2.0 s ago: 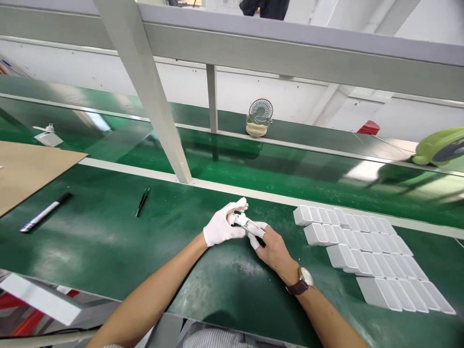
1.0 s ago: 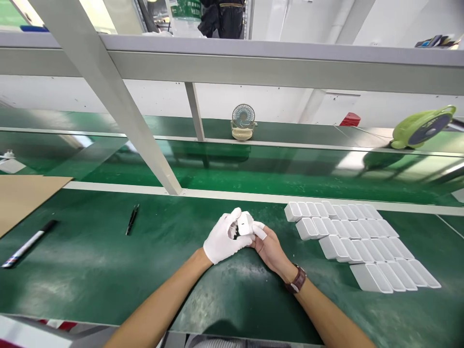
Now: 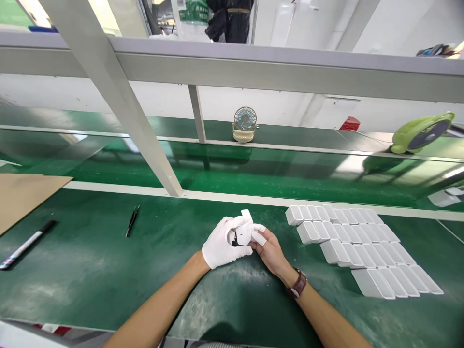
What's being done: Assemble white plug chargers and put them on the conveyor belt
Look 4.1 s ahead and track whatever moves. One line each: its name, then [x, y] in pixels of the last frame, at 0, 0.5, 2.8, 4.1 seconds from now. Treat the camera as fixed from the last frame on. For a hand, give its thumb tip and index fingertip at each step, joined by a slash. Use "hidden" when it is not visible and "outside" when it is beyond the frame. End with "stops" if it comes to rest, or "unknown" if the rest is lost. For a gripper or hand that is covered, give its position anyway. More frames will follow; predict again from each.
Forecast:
white plug charger: [244, 231] [251, 224] [164, 168] [164, 168]
left hand: [247, 249]/[242, 219] [246, 230]/[242, 215] [290, 250]/[291, 258] [241, 223]/[257, 235]
right hand: [253, 233]/[249, 228] [250, 234]/[245, 227] [260, 249]/[256, 239] [267, 226]/[261, 220]

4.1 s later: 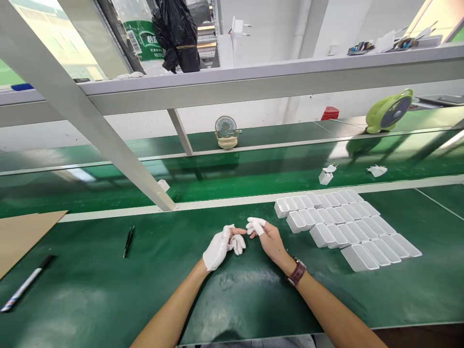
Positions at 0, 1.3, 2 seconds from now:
right hand: [253, 224]/[248, 219] [255, 227]/[251, 221] [250, 233]/[245, 224]

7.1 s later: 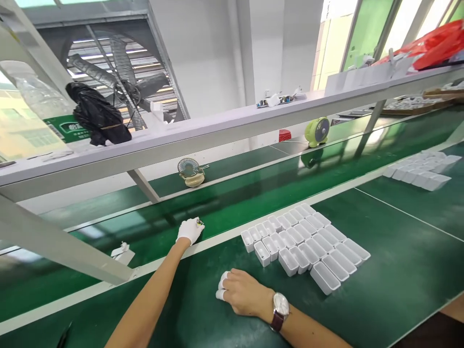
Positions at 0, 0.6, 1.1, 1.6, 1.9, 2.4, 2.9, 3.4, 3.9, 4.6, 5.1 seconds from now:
white charger housing: [248, 241] [248, 241] [246, 242] [191, 277] [192, 286] [196, 293] [198, 300] [203, 304] [206, 307] [203, 309] [202, 307]
circuit board with white plug cap: [199, 222] [223, 279] [224, 282] [217, 279] [214, 279] [210, 289] [191, 307] [183, 317] [183, 322] [181, 319] [183, 316]
left hand: [204, 226]/[201, 225] [229, 274]/[229, 259] [242, 247]/[241, 250] [196, 274]/[193, 283] [202, 295]/[193, 275] [205, 311]/[197, 286] [202, 313]/[201, 291] [204, 314]/[204, 282] [209, 308]/[209, 286] [205, 305]/[206, 291] [206, 304]/[205, 287]
right hand: [227, 298]/[227, 298] [223, 323]/[224, 319] [225, 313]/[226, 310] [229, 286]/[227, 282] [217, 295]/[223, 271] [225, 288]/[224, 282] [216, 307]/[208, 286] [214, 318]/[198, 299] [215, 320]/[197, 302] stops

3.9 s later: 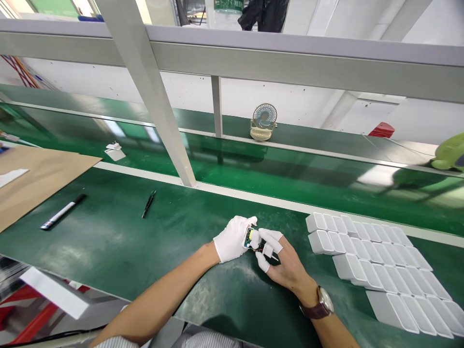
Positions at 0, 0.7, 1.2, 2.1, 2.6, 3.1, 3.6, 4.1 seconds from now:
right hand: [264, 252]/[261, 233] [265, 252]/[263, 233] [265, 252]/[262, 233] [265, 251]/[262, 233] [260, 252]/[261, 232] [262, 246]/[265, 228] [263, 246]/[258, 236] [261, 250]/[259, 247]

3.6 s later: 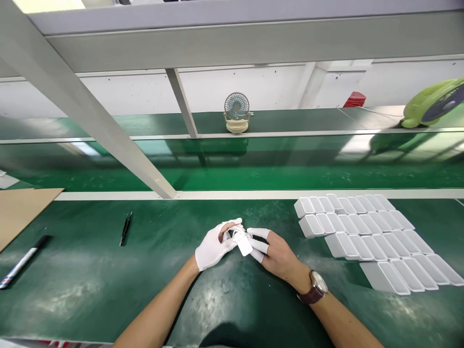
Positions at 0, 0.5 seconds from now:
right hand: [254, 249]/[246, 241] [253, 253]/[250, 251]

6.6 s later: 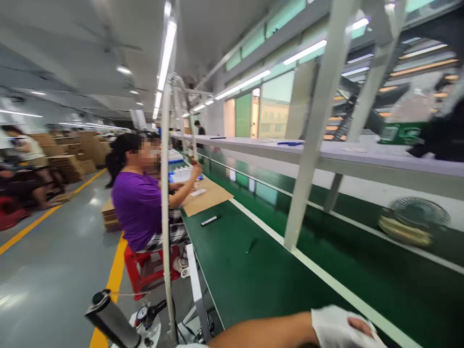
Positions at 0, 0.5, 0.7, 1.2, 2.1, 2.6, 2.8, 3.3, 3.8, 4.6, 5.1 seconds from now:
circuit board with white plug cap: hidden [419, 340] [384, 346] outside outside outside outside outside outside outside outside
black tweezers: [252, 246] [252, 246] [252, 246] [252, 246] [252, 246] [252, 246] [252, 246] [252, 246] [252, 246] [259, 231] [318, 321]
left hand: outside/[377, 347] [367, 292]/[367, 304] [368, 292]/[369, 306] [375, 297]/[371, 306] [370, 293]/[385, 320] [393, 333]/[385, 309] outside outside outside/[397, 325] [273, 242]/[270, 233] [322, 310]/[329, 304]

